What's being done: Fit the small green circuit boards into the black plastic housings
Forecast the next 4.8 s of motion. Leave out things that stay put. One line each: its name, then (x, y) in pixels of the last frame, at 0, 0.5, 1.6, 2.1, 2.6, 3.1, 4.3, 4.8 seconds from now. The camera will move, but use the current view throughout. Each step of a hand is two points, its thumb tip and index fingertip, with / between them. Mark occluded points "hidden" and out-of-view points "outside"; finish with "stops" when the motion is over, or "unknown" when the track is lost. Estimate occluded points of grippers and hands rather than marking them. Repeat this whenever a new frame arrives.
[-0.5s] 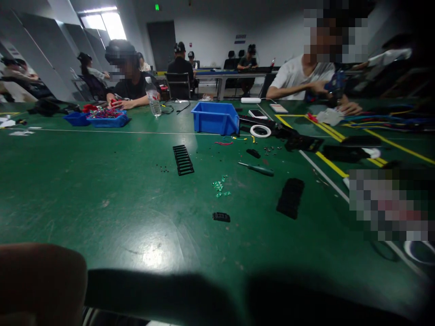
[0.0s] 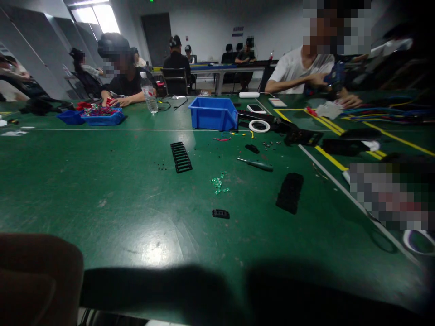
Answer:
small green circuit board: hidden hidden (224, 195) (217, 189) (224, 204) (225, 209) (223, 207) (228, 202)

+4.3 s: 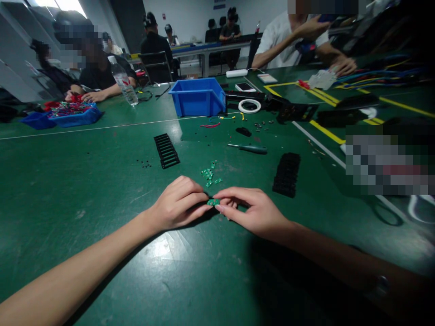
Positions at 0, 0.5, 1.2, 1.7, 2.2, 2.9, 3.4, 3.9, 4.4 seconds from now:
left hand: (207, 209)/(209, 200) (198, 189)/(201, 189) (206, 207)/(209, 202) (201, 202)/(209, 201) (202, 205)/(209, 204) (206, 213)/(212, 206) (210, 217)/(213, 205) (210, 217)/(213, 205) (202, 212)/(206, 211)
right hand: (219, 207)/(213, 201) (223, 199)/(220, 195) (219, 210)/(217, 207) stops

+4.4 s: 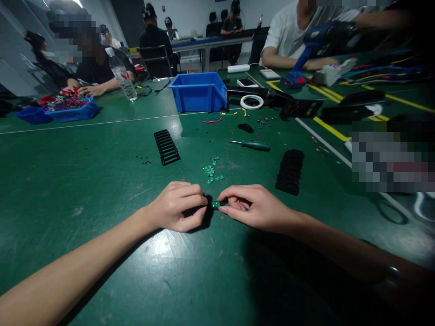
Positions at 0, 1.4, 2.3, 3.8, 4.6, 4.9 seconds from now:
left hand: (204, 210)/(207, 208) (205, 218)/(214, 211) (204, 218)/(216, 211) (206, 216)/(213, 211) stops

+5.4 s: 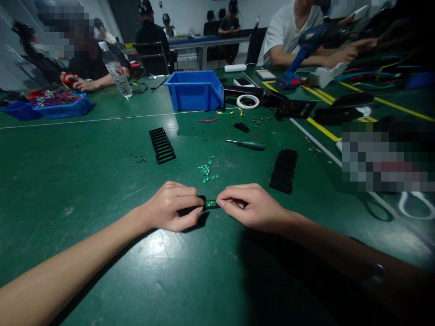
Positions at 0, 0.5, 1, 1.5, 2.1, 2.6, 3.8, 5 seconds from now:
right hand: (222, 203)/(219, 207) (223, 204)/(219, 207) (222, 203)/(220, 208) (222, 202)/(219, 205) (220, 204)/(211, 201) (219, 205)/(211, 203) (223, 203)/(220, 207) (222, 203)/(219, 207)

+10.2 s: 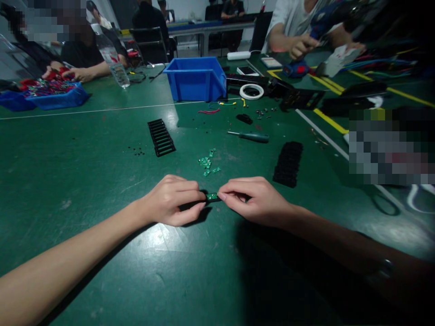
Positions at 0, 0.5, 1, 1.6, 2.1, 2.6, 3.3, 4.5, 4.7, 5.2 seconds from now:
small black plastic housing: (212, 197) (212, 198) (211, 198) (211, 197) (211, 198) (212, 198) (212, 198) (214, 205) stops
small green circuit board: (212, 196) (212, 196) (211, 196) (212, 197) (211, 196) (213, 196) (213, 197) (213, 204) stops
left hand: (201, 206)/(207, 202) (201, 206)/(208, 202) (202, 206)/(207, 202) (201, 206)/(207, 203) (201, 206)/(206, 203) (200, 205)/(208, 200) (201, 205)/(208, 201) (217, 220)/(210, 198) stops
right hand: (224, 195)/(220, 199) (224, 196)/(220, 200) (224, 196)/(220, 200) (224, 196)/(220, 199) (224, 196)/(220, 199) (223, 195)/(220, 197) (223, 196)/(217, 198) (216, 210)/(210, 201) stops

